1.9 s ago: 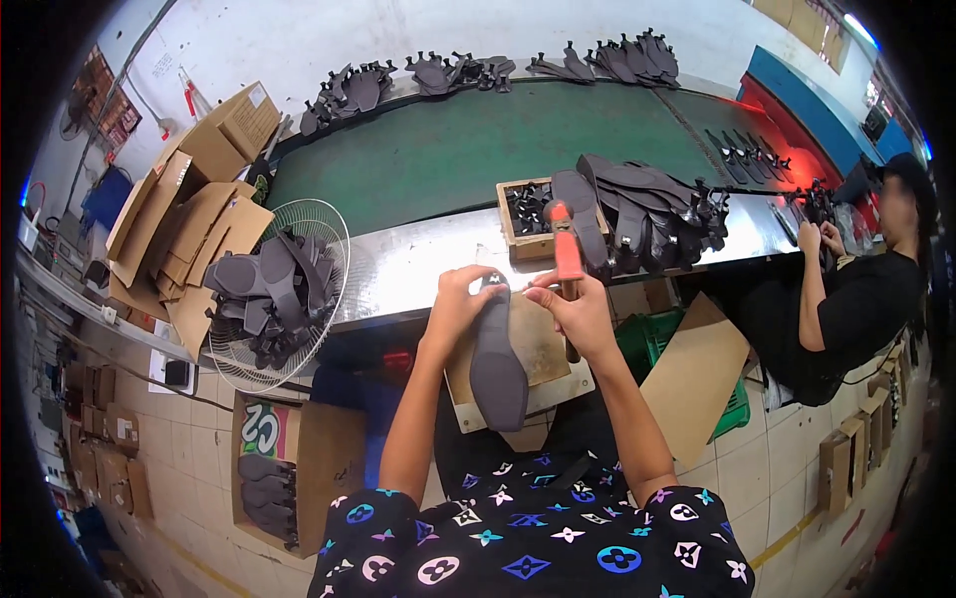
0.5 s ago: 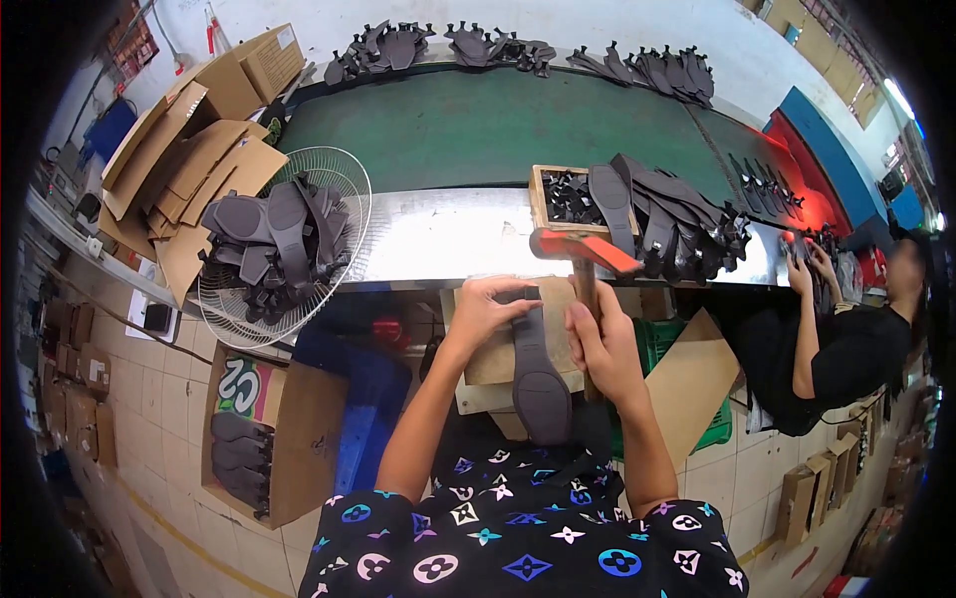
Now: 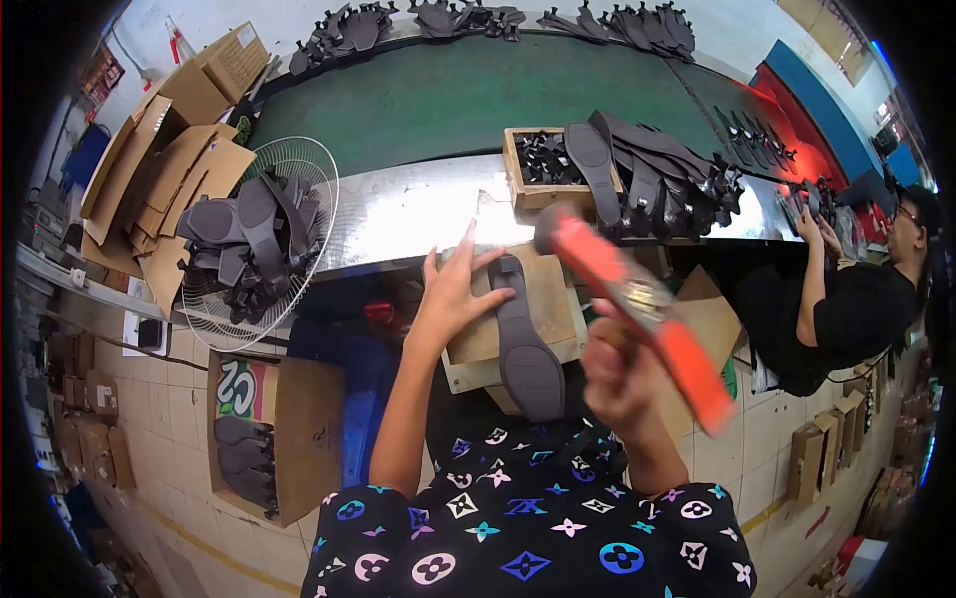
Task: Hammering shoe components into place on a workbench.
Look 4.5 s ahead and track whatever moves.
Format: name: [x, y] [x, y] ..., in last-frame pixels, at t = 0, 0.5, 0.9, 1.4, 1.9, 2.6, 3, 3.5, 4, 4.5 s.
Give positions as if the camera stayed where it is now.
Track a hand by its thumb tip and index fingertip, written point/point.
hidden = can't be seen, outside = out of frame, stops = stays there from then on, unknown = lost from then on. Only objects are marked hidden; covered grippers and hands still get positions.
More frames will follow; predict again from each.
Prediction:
red-headed hammer with wooden handle: [630, 317] [545, 300] [509, 292] [516, 305] [516, 305] [516, 305] [594, 359] [619, 356] [709, 290] [623, 249]
dark grey high-heel shoe sole: [524, 341] [524, 345] [527, 444] [504, 505] [393, 380] hidden hidden hidden hidden hidden
dark grey high-heel shoe sole: [595, 169] [595, 169] [595, 169] [595, 169] [595, 169] [422, 275] [492, 319] [513, 330] stops
small black heel tip with pin: [508, 265] [517, 314] [527, 372] [557, 455] hidden hidden hidden hidden hidden hidden
small black heel tip with pin: hidden hidden hidden hidden hidden hidden hidden hidden [608, 230] [563, 269]
left hand: [512, 296]/[474, 222] [507, 287]/[498, 258] [532, 399]/[528, 402] [541, 482]/[561, 486] [292, 312]/[303, 295] [448, 262]/[439, 255] [484, 295]/[437, 272] [571, 173]/[568, 167] [606, 220]/[613, 220] [498, 241]/[471, 216]
right hand: [580, 341]/[582, 306] [543, 324]/[547, 308] [528, 313]/[529, 283] [558, 469]/[541, 437] [573, 262]/[588, 213] [511, 317]/[549, 229] [599, 385]/[605, 369] [608, 365]/[610, 366] [676, 300]/[658, 285] [575, 282]/[574, 270]

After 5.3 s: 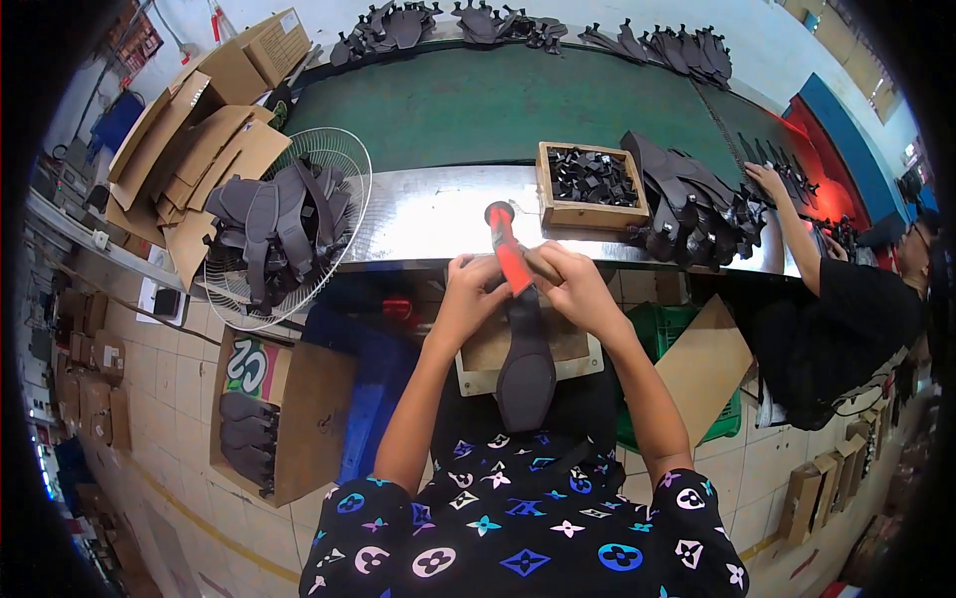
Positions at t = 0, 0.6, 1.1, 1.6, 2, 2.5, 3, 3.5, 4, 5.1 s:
red-headed hammer with wooden handle: [520, 257] [578, 278] [567, 290] [602, 291] [526, 331] [533, 336] stops
dark grey high-heel shoe sole: [526, 359] [526, 356] [526, 357] [524, 361] [541, 472] [528, 535] [533, 499] [549, 499] [523, 465] [364, 293]
small black heel tip with pin: [545, 278] [522, 273] [520, 281] [518, 289] [553, 394] [583, 477] [567, 418] [586, 416] [563, 389] hidden
left hand: [515, 284]/[509, 267] [521, 287]/[521, 269] [527, 308]/[485, 228] [517, 305]/[520, 279] [555, 422]/[565, 432] [555, 507]/[560, 507] [559, 449]/[575, 444] [579, 439]/[592, 461] [563, 414]/[577, 430] [277, 237]/[287, 236]
right hand: [531, 281]/[530, 263] [574, 314]/[577, 292] [568, 332]/[572, 303] [592, 331]/[599, 291] [553, 345]/[545, 317] [582, 500]/[569, 455] [589, 441]/[544, 417] [615, 404]/[566, 426] [590, 382]/[540, 398] [723, 202]/[729, 191]

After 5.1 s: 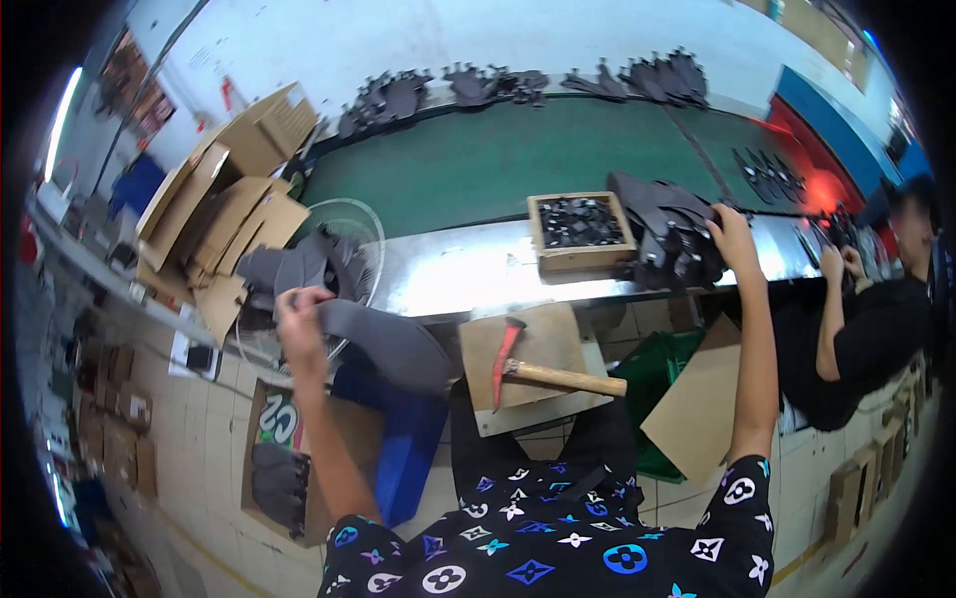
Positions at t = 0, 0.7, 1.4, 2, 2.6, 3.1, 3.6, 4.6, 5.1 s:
red-headed hammer with wooden handle: [538, 374] [538, 374] [538, 374] [538, 374] [663, 444] [679, 389] [669, 312] [580, 289] [580, 287]
dark grey high-heel shoe sole: [381, 341] [534, 496] [457, 417] hidden hidden hidden hidden hidden hidden
dark grey high-heel shoe sole: hidden [684, 170] [686, 159] [484, 320] [556, 345] [559, 343] [559, 343] [538, 390] [538, 393]
small black heel tip with pin: hidden hidden hidden hidden hidden hidden [613, 318] [545, 315] [541, 325]
left hand: [304, 293]/[312, 293] [539, 463]/[546, 440] [408, 332]/[426, 336] [484, 338]/[460, 302] [524, 302]/[498, 260] [577, 215]/[575, 215] [601, 324]/[609, 320] [536, 333]/[527, 313] [539, 336]/[537, 310]
right hand: [709, 221]/[713, 208] [718, 198]/[720, 203] [733, 139]/[725, 142] [524, 360]/[537, 296] [637, 454]/[633, 447] [653, 398]/[646, 390] [621, 329]/[620, 303] [552, 314]/[548, 316] [555, 314]/[555, 325]

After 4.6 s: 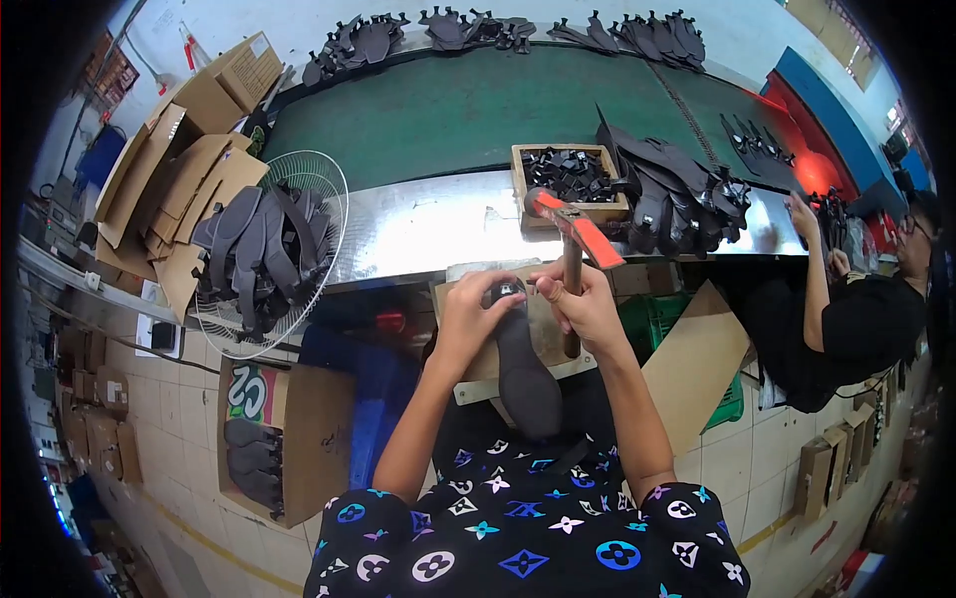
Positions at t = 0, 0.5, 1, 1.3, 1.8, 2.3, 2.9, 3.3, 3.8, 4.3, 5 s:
red-headed hammer with wooden handle: [572, 254] [574, 253] [583, 268] [571, 258] [504, 275] [569, 282] [542, 303] [576, 299] [534, 328] stops
dark grey high-heel shoe sole: [523, 363] [524, 369] [524, 369] [524, 361] [526, 368] [525, 369] [526, 362] [527, 368] [534, 469] [547, 506] [542, 512]
small black heel tip with pin: [532, 283] [527, 293] [536, 305] [535, 292] [521, 292] [509, 292] [509, 295] [509, 297] [546, 399] [573, 429] [564, 441]
left hand: [519, 300]/[510, 277] [524, 305]/[523, 276] [527, 318]/[533, 294] [518, 296]/[513, 268] [509, 299]/[499, 277] [512, 305]/[511, 283] [512, 321]/[464, 248] [505, 320]/[495, 297] [545, 425]/[557, 438] [565, 449]/[575, 472] [563, 465]/[582, 459]
right hand: [540, 282]/[535, 282] [544, 282]/[543, 293] [551, 303]/[548, 304] [541, 302]/[541, 292] [518, 299]/[517, 278] [553, 327]/[553, 304] [555, 349]/[557, 311] [572, 341]/[576, 300] [537, 401]/[516, 374] [601, 415]/[545, 436] [568, 465]/[537, 436]

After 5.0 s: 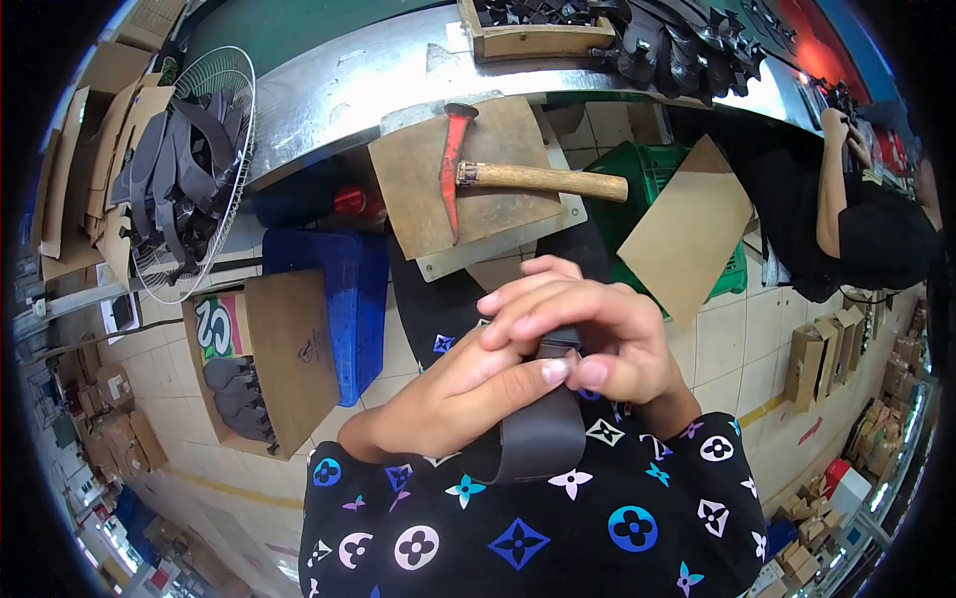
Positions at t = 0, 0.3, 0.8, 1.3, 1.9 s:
dark grey high-heel shoe sole: [538, 426] [531, 407] [526, 450] [515, 361] [155, 164]
small black heel tip with pin: [560, 338] [565, 344] [573, 355] [560, 258] hidden
left hand: [560, 373]/[585, 357] [538, 339]/[562, 312] [563, 390]/[582, 422] [543, 294]/[559, 257] [106, 235]/[93, 248]
right hand: [570, 379]/[519, 336] [523, 327]/[500, 326] [586, 382]/[537, 348] [562, 273]/[544, 242] [693, 3]/outside

